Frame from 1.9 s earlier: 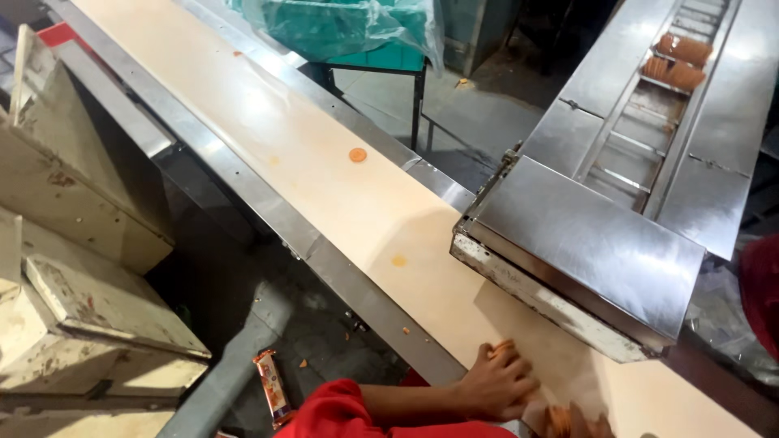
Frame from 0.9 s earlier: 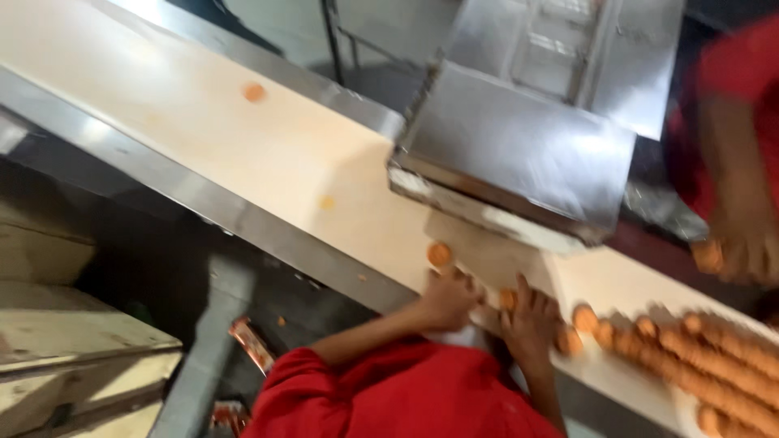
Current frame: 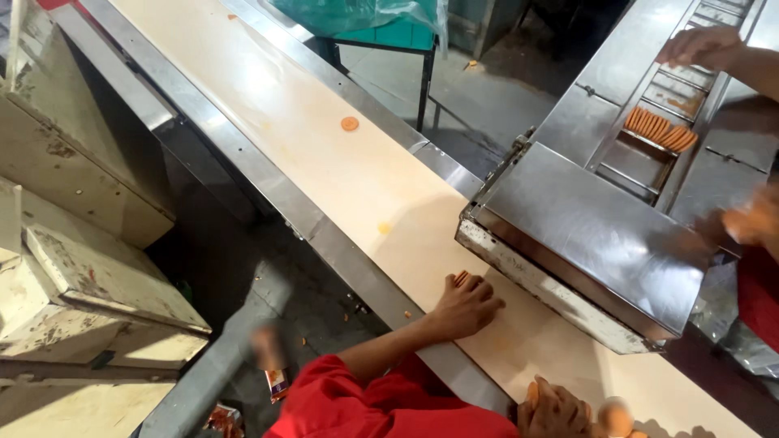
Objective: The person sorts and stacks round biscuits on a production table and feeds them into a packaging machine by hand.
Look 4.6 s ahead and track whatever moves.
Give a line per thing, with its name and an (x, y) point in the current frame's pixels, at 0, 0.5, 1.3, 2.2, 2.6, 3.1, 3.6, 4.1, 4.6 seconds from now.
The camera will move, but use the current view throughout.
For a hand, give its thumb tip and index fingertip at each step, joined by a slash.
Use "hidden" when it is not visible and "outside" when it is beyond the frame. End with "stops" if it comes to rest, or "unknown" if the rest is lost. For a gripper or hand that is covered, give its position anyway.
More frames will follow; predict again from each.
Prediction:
stack of round biscuits: (469, 286) (484, 287) (560, 173) outside outside outside hidden hidden hidden
stack of round biscuits: (550, 399) (561, 362) (616, 181) (772, 98) (772, 98) (772, 98) hidden hidden hidden
stack of round biscuits: hidden hidden hidden hidden hidden hidden (635, 400) (600, 365) (570, 192)
stack of round biscuits: hidden hidden hidden hidden hidden hidden outside outside (669, 240)
left hand: (493, 315)/(499, 306) (480, 317)/(488, 289) (563, 208)/(564, 185) (650, 243)/(664, 208) (608, 391)/(624, 364) (615, 401)/(634, 383) (601, 393)/(634, 373) (585, 394)/(616, 377) (598, 226)/(605, 186)
right hand: (531, 394)/(541, 376) (522, 366)/(527, 337) (582, 179)/(591, 166) (632, 298)/(647, 267) (649, 425)/(672, 404) (634, 421)/(638, 399) outside (609, 431)/(638, 417) (618, 244)/(631, 220)

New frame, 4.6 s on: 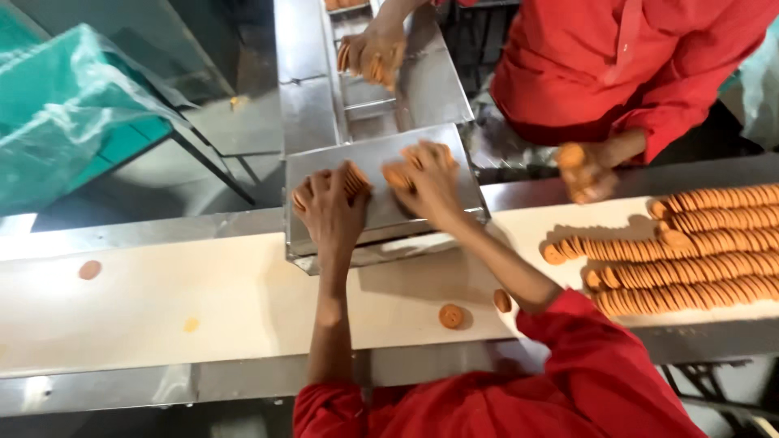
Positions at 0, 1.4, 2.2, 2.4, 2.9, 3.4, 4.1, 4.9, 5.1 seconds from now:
stack of round biscuits: (331, 189) (371, 67) hidden hidden hidden hidden hidden hidden hidden
stack of round biscuits: (420, 167) (365, 34) hidden hidden hidden hidden hidden hidden hidden
stack of round biscuits: hidden hidden (608, 300) (624, 302) (532, 306) (486, 303) (327, 182) (382, 129) (370, 86)
stack of round biscuits: hidden hidden (722, 289) (731, 292) (643, 306) (580, 309) (382, 123) (402, 65) (402, 65)
left hand: (372, 195)/(349, 165) (439, 332)/(439, 302) (573, 310)/(572, 291) (594, 328)/(593, 282) (512, 320)/(506, 292) (502, 333)/(501, 303) (368, 189)/(350, 161) (406, 143)/(389, 122) (423, 188)/(417, 165)
right hand: (401, 192)/(390, 171) (493, 304)/(498, 273) (596, 318)/(599, 292) (673, 308)/(678, 278) (578, 337)/(578, 298) (528, 340)/(534, 312) (380, 139)/(374, 123) (415, 181)/(421, 153) (434, 242)/(434, 210)

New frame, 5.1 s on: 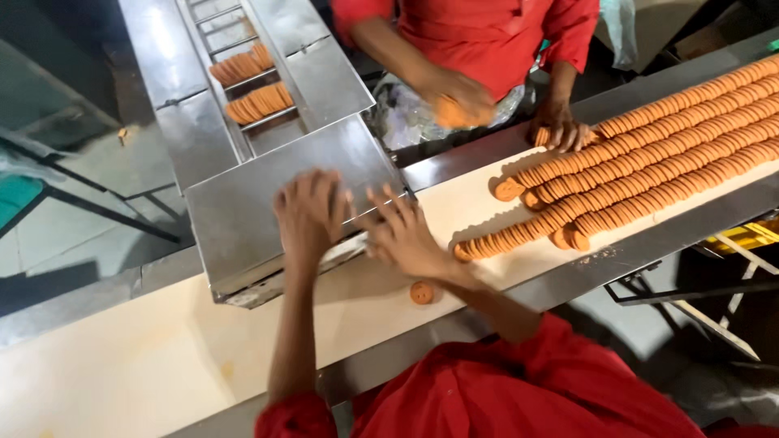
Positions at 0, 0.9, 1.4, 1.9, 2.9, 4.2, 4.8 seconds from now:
stack of round biscuits: (487, 246) (502, 252) (463, 265) (423, 276) (335, 333) (352, 329) (257, 169)
stack of round biscuits: (536, 227) (552, 234) (505, 260) (506, 274) (260, 131) hidden hidden
left hand: (345, 196)/(333, 174) (491, 274)/(483, 239) (487, 282)/(480, 256) (445, 291)/(448, 272) (390, 310)/(386, 298) (389, 290)/(387, 280) (298, 163)/(283, 145)
right hand: (371, 246)/(363, 215) (562, 244)/(557, 220) (487, 283)/(488, 247) (485, 291)/(480, 263) (382, 263)/(369, 230) (452, 310)/(450, 275) (439, 335)/(428, 319)

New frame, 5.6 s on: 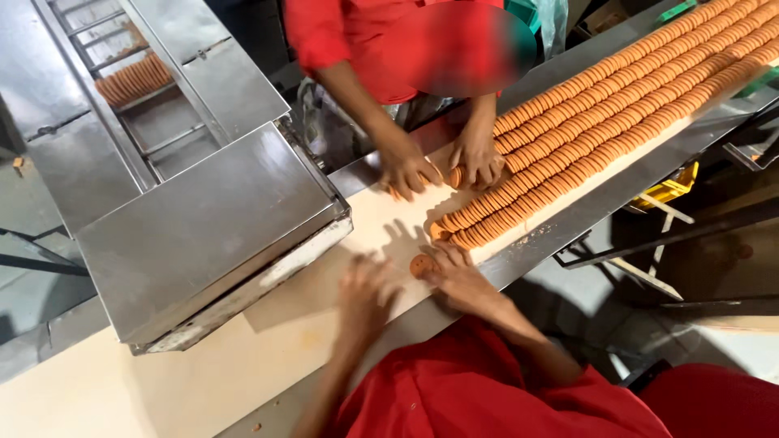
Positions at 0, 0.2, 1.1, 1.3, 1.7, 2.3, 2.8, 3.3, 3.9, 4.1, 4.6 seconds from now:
stack of round biscuits: hidden hidden (453, 254) (445, 258) (436, 256) (421, 261) (387, 285) (89, 268) (133, 181) (162, 167) (143, 93)
stack of round biscuits: hidden hidden (493, 229) (486, 235) (475, 233) (465, 259) (434, 270) (136, 160) (106, 166) stops
left hand: (400, 291)/(390, 263) (426, 280)/(421, 261) (454, 280)/(436, 237) (445, 272)/(426, 236) (435, 275)/(417, 235) (411, 285)/(409, 247) (415, 295)/(405, 265) (168, 232)/(113, 225) (192, 180)/(155, 160) (214, 160)/(173, 139) (374, 276)/(352, 246)
right hand: (439, 288)/(421, 276) (458, 280)/(437, 276) (495, 252)/(482, 224) (461, 262)/(437, 245) (459, 262)/(437, 234) (471, 277)/(460, 238) (428, 284)/(419, 260) (167, 177)/(151, 155) (221, 175)/(219, 137) (224, 201)/(221, 164) (392, 250)/(391, 225)

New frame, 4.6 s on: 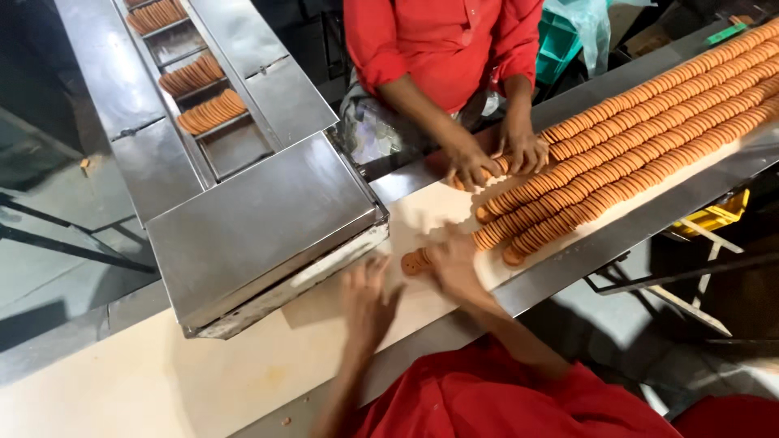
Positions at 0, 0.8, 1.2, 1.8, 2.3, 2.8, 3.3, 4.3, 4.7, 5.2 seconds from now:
stack of round biscuits: hidden (414, 267) (420, 268) (401, 275) (265, 315) (179, 229) (236, 142) hidden hidden hidden
stack of round biscuits: hidden (459, 265) (490, 308) (485, 296) (343, 248) (239, 164) (209, 108) hidden hidden hidden
stack of round biscuits: hidden hidden hidden hidden hidden hidden (500, 265) (495, 258) (473, 280) (256, 279)
stack of round biscuits: hidden hidden hidden hidden hidden hidden (547, 240) (550, 243) (530, 277) (373, 251)
left hand: (407, 284)/(386, 254) (438, 281)/(433, 257) (452, 276)/(450, 259) (433, 280)/(427, 270) (309, 316)/(309, 306) (216, 218)/(204, 201) (274, 136)/(244, 122) (484, 279)/(480, 249) (485, 297)/(489, 271) (301, 254)/(288, 235)
right hand: (424, 260)/(424, 235) (433, 279)/(444, 254) (480, 333)/(465, 305) (471, 314)/(466, 288) (334, 273)/(309, 255) (214, 191)/(211, 164) (296, 227)/(288, 197) (554, 246)/(547, 225) (496, 299)/(498, 268) (379, 258)/(362, 253)

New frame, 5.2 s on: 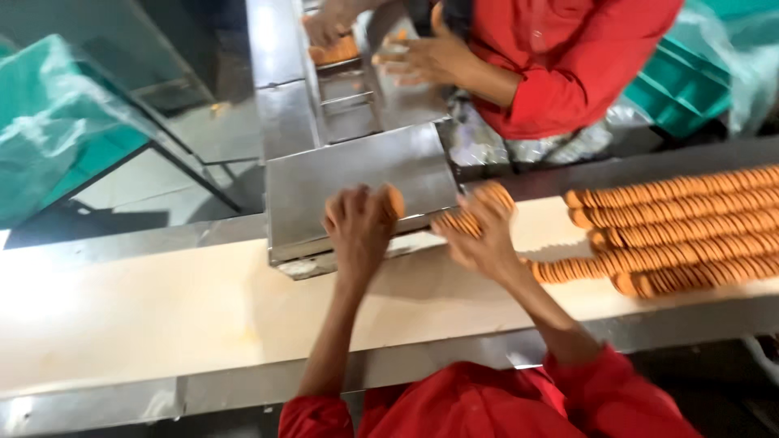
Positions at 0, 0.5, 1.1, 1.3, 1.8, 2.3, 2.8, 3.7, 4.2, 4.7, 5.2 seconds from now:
stack of round biscuits: (363, 207) (268, 166) (350, 124) (386, 70) (386, 70) hidden hidden hidden hidden hidden hidden
stack of round biscuits: (472, 213) (345, 117) (349, 75) (349, 75) (349, 75) hidden hidden hidden hidden hidden hidden
stack of round biscuits: hidden hidden (550, 264) (550, 264) (550, 264) (551, 281) (497, 283) (317, 138) (367, 84) (367, 84) hidden
stack of round biscuits: hidden hidden hidden hidden (562, 264) (563, 282) (564, 283) (352, 107) (360, 48) (360, 48) hidden
row of round biscuits: hidden hidden hidden hidden hidden hidden hidden hidden (645, 283) (678, 269) (633, 286)
left hand: (387, 212)/(383, 191) (326, 171)/(300, 146) (380, 140)/(365, 111) (379, 133)/(360, 99) (495, 287)/(480, 248) (517, 304)/(515, 264) (507, 301)/(513, 285) (349, 145)/(336, 115) (393, 128)/(378, 102) (549, 303)/(550, 264) (581, 308)/(587, 275)
right hand: (453, 240)/(441, 229) (337, 136)/(335, 124) (389, 176)/(398, 140) (400, 171)/(407, 141) (576, 270)/(591, 240) (561, 303)/(561, 261) (550, 303)/(540, 277) (372, 96)/(372, 73) (407, 128)/(409, 105) (594, 271)/(591, 248) (669, 299)/(669, 274)

